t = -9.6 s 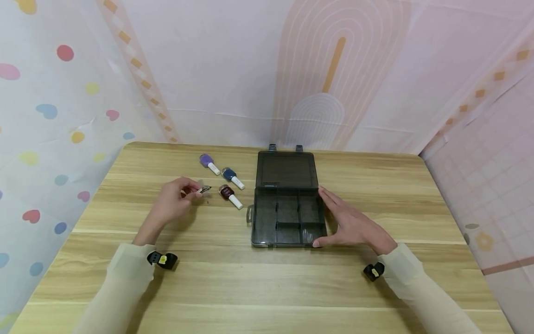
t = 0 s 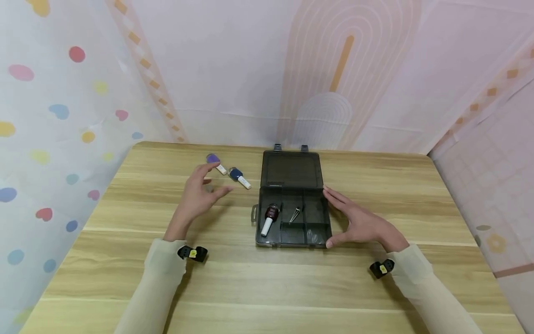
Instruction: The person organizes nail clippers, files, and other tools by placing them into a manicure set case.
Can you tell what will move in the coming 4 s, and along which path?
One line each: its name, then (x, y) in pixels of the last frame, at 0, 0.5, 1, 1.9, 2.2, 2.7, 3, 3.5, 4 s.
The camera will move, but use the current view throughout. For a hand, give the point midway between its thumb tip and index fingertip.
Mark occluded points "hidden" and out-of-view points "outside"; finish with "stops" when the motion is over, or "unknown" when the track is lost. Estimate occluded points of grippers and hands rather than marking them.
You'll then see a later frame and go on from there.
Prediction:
translucent nail file: (209, 187) (209, 187) (210, 190) (210, 188) (210, 188) (212, 191) (216, 190) (225, 187) (239, 189)
left hand: (215, 176) (204, 180) (205, 191) (199, 189) (200, 188) (202, 192) (205, 187) (215, 187) (230, 189)

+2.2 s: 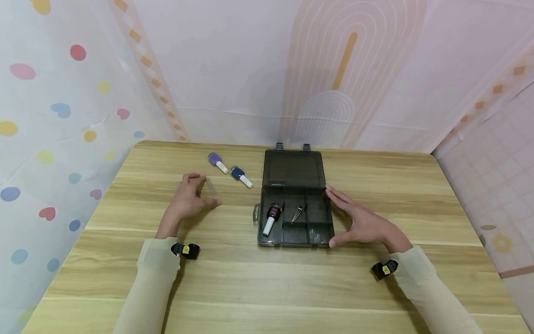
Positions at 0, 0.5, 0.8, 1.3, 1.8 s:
translucent nail file: (212, 187) (214, 191) (218, 189) (227, 187) (241, 188)
left hand: (202, 188) (204, 191) (207, 186) (217, 186) (232, 188)

